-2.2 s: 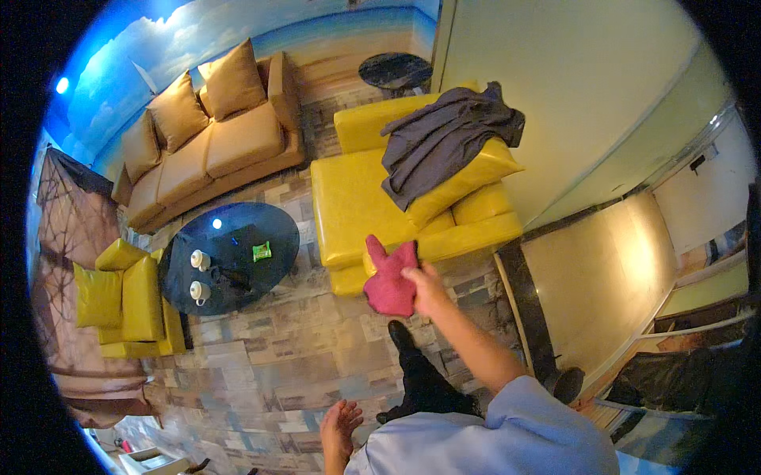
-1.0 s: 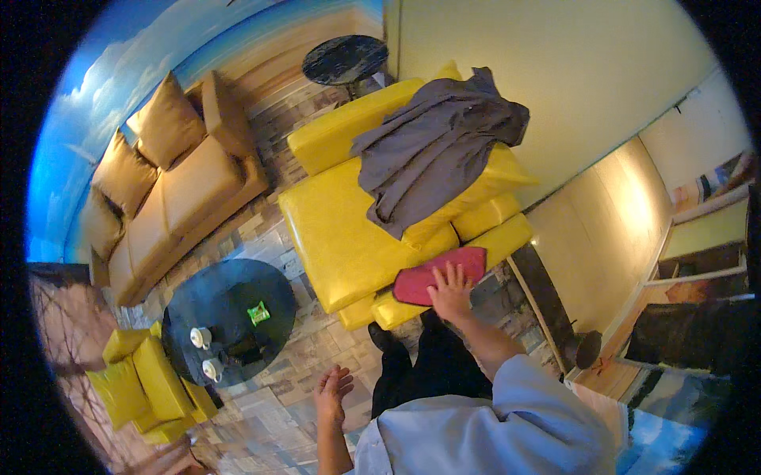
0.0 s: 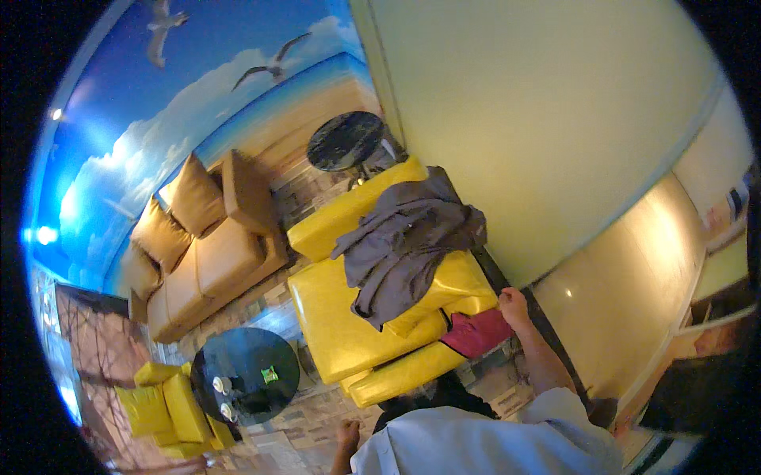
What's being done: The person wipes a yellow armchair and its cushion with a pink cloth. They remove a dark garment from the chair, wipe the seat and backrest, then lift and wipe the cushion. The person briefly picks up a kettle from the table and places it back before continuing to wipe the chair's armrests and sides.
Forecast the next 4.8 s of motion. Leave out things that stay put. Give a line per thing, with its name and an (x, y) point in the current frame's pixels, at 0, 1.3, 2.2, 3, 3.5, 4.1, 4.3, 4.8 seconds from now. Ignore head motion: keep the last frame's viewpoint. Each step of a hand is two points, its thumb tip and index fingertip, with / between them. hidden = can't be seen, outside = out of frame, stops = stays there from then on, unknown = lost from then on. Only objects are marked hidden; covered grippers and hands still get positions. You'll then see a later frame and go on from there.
dark gray garment: (407, 242) (414, 239) (372, 265) (262, 424) outside outside outside outside
left hand: (357, 422)/(359, 429) (394, 443)/(398, 447) (398, 450)/(405, 450) outside outside outside outside outside
right hand: (500, 294)/(503, 288) (499, 182)/(493, 188) (382, 158)/(379, 159) (207, 442)/(209, 439) outside outside outside outside

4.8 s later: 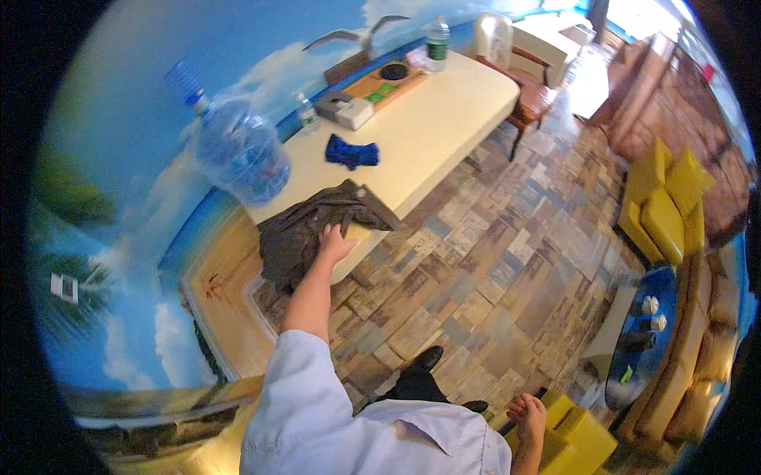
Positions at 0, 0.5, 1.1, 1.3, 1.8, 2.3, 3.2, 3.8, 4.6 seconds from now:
pink cloth: outside outside outside outside outside (541, 472) outside outside outside
left hand: (353, 238)/(336, 222) (398, 293)/(394, 288) (529, 413)/(527, 403) (530, 429)/(530, 418) (543, 447)/(544, 437) (549, 431)/(548, 422) (547, 463)/(552, 458) outside outside
right hand: (527, 394)/(523, 396) (528, 462)/(527, 463) outside outside outside (534, 462)/(546, 462) outside outside outside

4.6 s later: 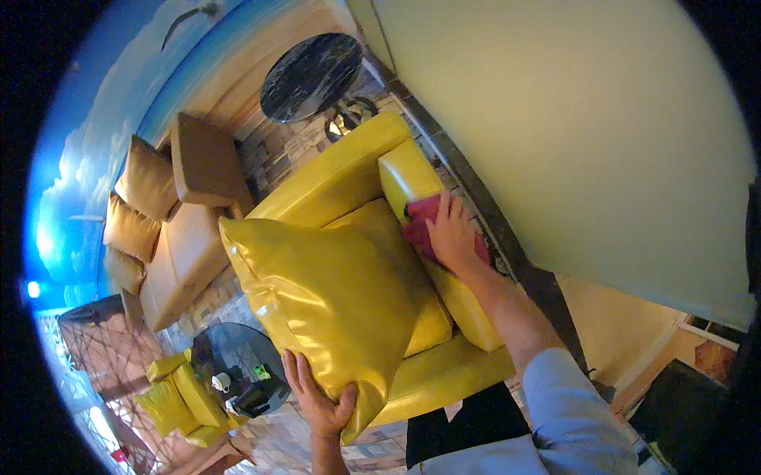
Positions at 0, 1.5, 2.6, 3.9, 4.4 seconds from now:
pink cloth: (440, 232) (430, 213) (504, 365) (370, 406) (371, 318)
yellow leather cushion: (329, 303) (315, 309) (322, 292) (357, 349) (369, 363)
left hand: (351, 384)/(300, 355) (322, 378)/(278, 351) (312, 361)/(289, 352) (390, 427)/(401, 433) (402, 430)/(410, 436)
right hand: (428, 222)/(448, 191) (428, 222)/(427, 184) (521, 369)/(515, 356) (385, 431)/(369, 415) (380, 323)/(377, 305)

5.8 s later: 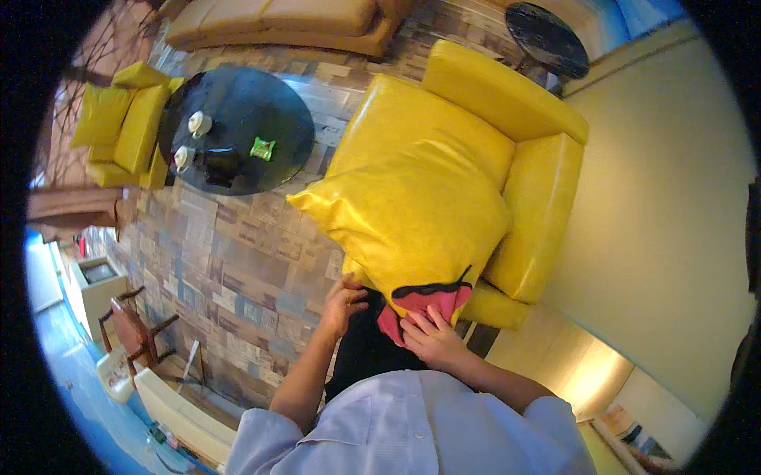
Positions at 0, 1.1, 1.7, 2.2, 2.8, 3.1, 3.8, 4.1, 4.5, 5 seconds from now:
pink cloth: (423, 309) (500, 196) (355, 175) (426, 142) (475, 189) (492, 280) (450, 329) (470, 325) (487, 316) (491, 211)
yellow leather cushion: (410, 226) (411, 221) (413, 222) (399, 233) (404, 221) (418, 219) (478, 207) (493, 203) (495, 181) (400, 183)
left hand: (356, 289)/(351, 275) (407, 267)/(355, 239) (422, 286)/(369, 255) (429, 304)/(370, 269) (417, 298)/(363, 260) (391, 315)/(388, 280) (444, 242)/(481, 212) (463, 230)/(496, 209) (478, 168)/(463, 146) (357, 181)/(346, 172)
right hand: (412, 346)/(407, 332) (492, 205)/(491, 205) (336, 191)/(338, 188) (417, 145)/(420, 144) (481, 206)/(486, 204) (486, 286)/(486, 287) (459, 324)/(455, 321) (477, 328)/(472, 321) (495, 316)/(493, 309) (477, 245)/(474, 242)

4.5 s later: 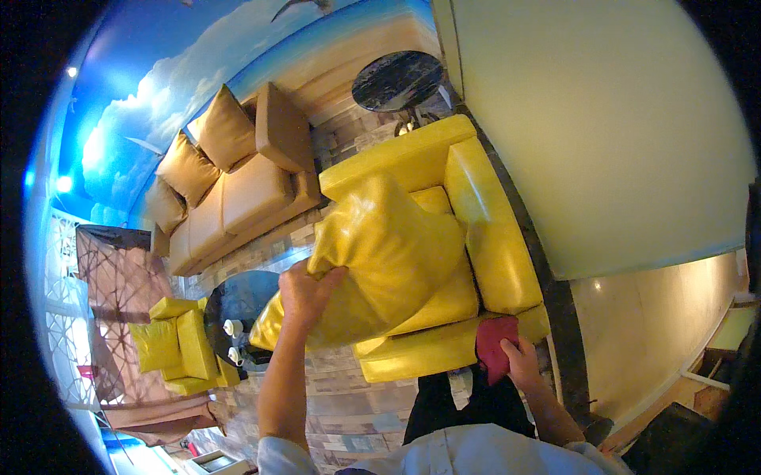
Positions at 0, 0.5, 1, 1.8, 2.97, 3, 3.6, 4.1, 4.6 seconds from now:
pink cloth: (497, 346) (414, 273) (379, 253) hidden (300, 304) (301, 304) (361, 235) (386, 212) (437, 229)
yellow leather cushion: (369, 264) (355, 297) (354, 310) (350, 287) (359, 303) (359, 303) (361, 312) (366, 303) (362, 303)
left hand: (342, 270)/(327, 263) (322, 316)/(319, 313) (334, 335)/(333, 332) (338, 307)/(328, 320) (347, 340)/(332, 340) (347, 341)/(332, 341) (350, 351)/(340, 351) (353, 351)/(342, 348) (349, 349)/(334, 347)
right hand: (503, 341)/(501, 336) (419, 306)/(421, 304) (369, 270)/(379, 265) (430, 309)/(415, 314) (299, 317)/(286, 314) (297, 315)/(287, 311) (351, 245)/(358, 244) (387, 215)/(393, 219) (434, 239)/(440, 240)

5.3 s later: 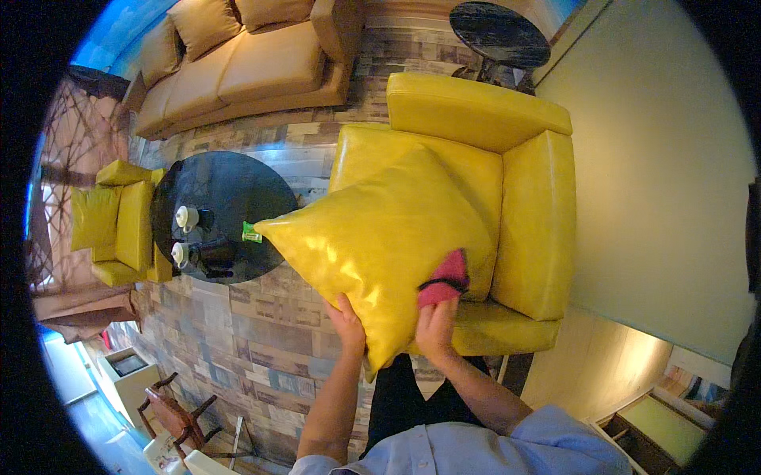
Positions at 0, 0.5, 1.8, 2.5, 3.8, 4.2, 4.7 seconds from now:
pink cloth: (445, 281) (355, 235) hidden (465, 284) (421, 144) (493, 206) (397, 338)
left hand: (340, 295)/(326, 287) (341, 296)/(330, 291) (347, 300)/(330, 292) (351, 295)/(326, 291) (356, 302)/(331, 296) (347, 297)/(329, 291) (330, 294)/(343, 284)
right hand: (426, 302)/(430, 293) (353, 245)/(350, 221) (467, 171)/(459, 182) (460, 294)/(470, 282) (427, 150)/(431, 151) (490, 218)/(496, 215) (393, 335)/(397, 331)

